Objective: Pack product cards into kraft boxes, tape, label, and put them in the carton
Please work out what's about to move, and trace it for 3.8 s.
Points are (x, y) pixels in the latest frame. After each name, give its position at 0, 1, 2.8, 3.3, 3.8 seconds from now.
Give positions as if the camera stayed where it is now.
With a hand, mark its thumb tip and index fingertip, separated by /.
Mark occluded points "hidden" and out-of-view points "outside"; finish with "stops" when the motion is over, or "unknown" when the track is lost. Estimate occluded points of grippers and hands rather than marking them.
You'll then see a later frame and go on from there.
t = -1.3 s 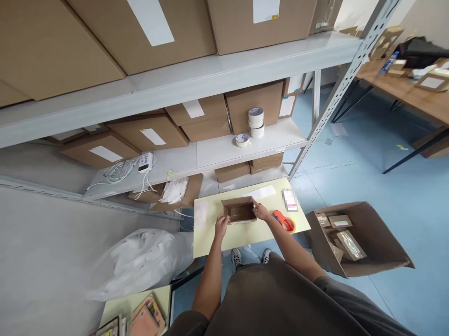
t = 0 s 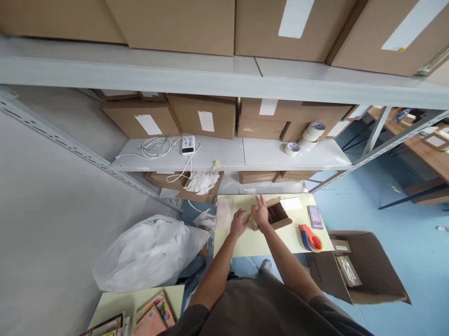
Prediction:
small kraft box: (272, 215) (269, 216) (271, 215) (259, 216) (263, 217)
pale pink product card packet: (223, 212) (221, 209) (273, 217) (260, 219) hidden
left hand: (248, 218)/(246, 211) (218, 218)/(217, 213) (262, 229)/(265, 225) (249, 227)/(250, 226) (251, 224)/(250, 203)
right hand: (253, 205)/(254, 196) (227, 211)/(225, 211) (285, 218)/(283, 213) (273, 225)/(270, 224) (276, 226)/(279, 222)

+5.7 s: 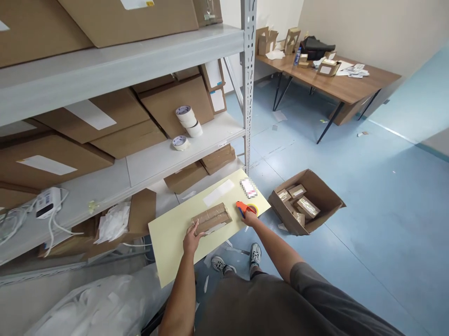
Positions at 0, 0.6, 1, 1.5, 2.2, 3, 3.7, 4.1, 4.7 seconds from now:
orange and blue tape dispenser: hidden (235, 206) (199, 215) (203, 221) (201, 219) (212, 212) (211, 216) (211, 219) (240, 205)
left hand: (202, 232)/(199, 221) (200, 234)/(195, 222) (192, 240)/(188, 226) (179, 225)/(183, 221) (175, 224)/(179, 227) (165, 235)/(169, 236) unknown

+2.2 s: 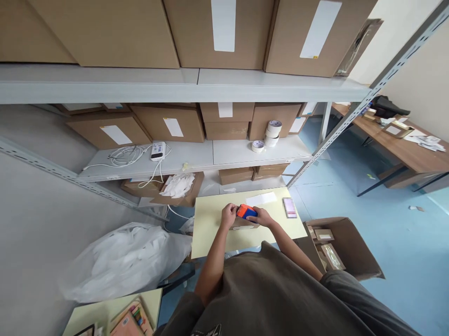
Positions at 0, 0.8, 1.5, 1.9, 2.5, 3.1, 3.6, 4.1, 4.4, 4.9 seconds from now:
small kraft box: (243, 223) (243, 223) (244, 221) (244, 220) (250, 219) (242, 217) (228, 216) (246, 216) (243, 215) (228, 217)
orange and blue tape dispenser: (248, 213) (256, 211) (251, 214) (252, 217) (282, 216) (270, 216) (235, 212) (260, 214) (282, 215) (233, 213)
left hand: (236, 207)/(237, 210) (217, 211)/(220, 214) unknown
right hand: (247, 218)/(250, 213) (253, 216)/(259, 213) (250, 219)/(255, 214) (248, 217)/(255, 214) (278, 216)/(286, 217) (265, 216)/(274, 217) (232, 213)/(241, 211) (256, 213)/(264, 214) (277, 213)/(286, 216) (230, 215)/(239, 213)

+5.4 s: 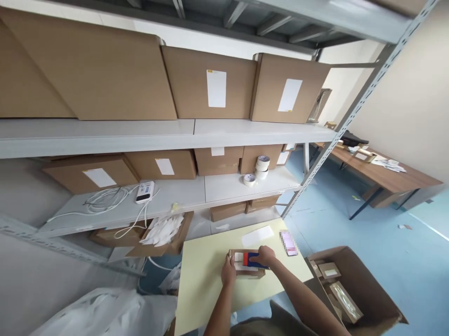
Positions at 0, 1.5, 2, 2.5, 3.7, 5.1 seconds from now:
small kraft box: (246, 263) (230, 260) (227, 259) (228, 257) (234, 253) (238, 251)
orange and blue tape dispenser: (254, 259) (268, 252) (252, 261) (281, 263) stops
white shipping label: (250, 239) (250, 239) (250, 239) (250, 239) (250, 239) (262, 234)
left hand: (231, 256)/(230, 253) (218, 251)/(221, 256) (217, 251)/(219, 256) (219, 250)/(220, 258) (236, 250)/(231, 239) (262, 228)/(261, 228)
right hand: (252, 261)/(258, 256) (257, 254)/(260, 248) (249, 259)/(253, 259) (262, 259)/(262, 260) (256, 248)/(258, 240) (269, 232)/(266, 234)

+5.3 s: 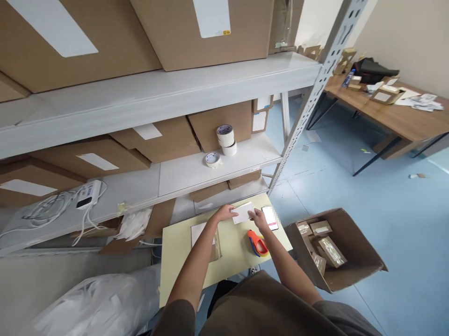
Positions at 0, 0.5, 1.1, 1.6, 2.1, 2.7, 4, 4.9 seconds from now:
white shipping label: (243, 213) (254, 213) (253, 215) (250, 216) (249, 218) (255, 213) (215, 224) (226, 249)
left hand: (238, 215)/(237, 212) (248, 214)/(244, 213) (246, 216)/(242, 215) (243, 218)/(240, 215) (244, 216)/(243, 214) (250, 212)/(248, 205) (222, 236)/(221, 230) (225, 246)/(228, 245)
right hand: (247, 211)/(247, 215) (264, 211)/(264, 215) (263, 211)/(262, 215) unknown

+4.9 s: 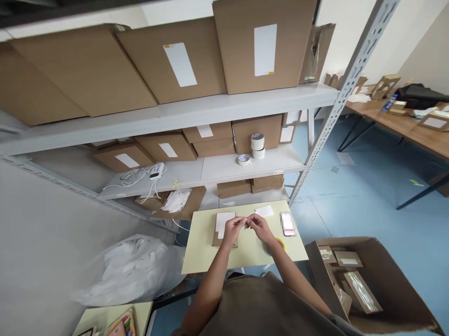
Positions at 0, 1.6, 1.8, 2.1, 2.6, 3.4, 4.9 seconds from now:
white shipping label: (246, 222) (150, 225) (141, 226) (158, 221) (204, 220) (223, 227) (225, 225)
left hand: (246, 218)/(248, 221) (143, 229)/(151, 228) (137, 233)/(145, 232) (159, 228)/(163, 229) (196, 231)/(197, 227) (215, 238)/(211, 239) (223, 240)/(224, 227)
right hand: (247, 219)/(247, 223) (177, 201)/(182, 200) (172, 194)/(178, 194) (171, 223)/(172, 230) (201, 228)/(207, 232) (221, 238)/(225, 239) (233, 245)/(237, 239)

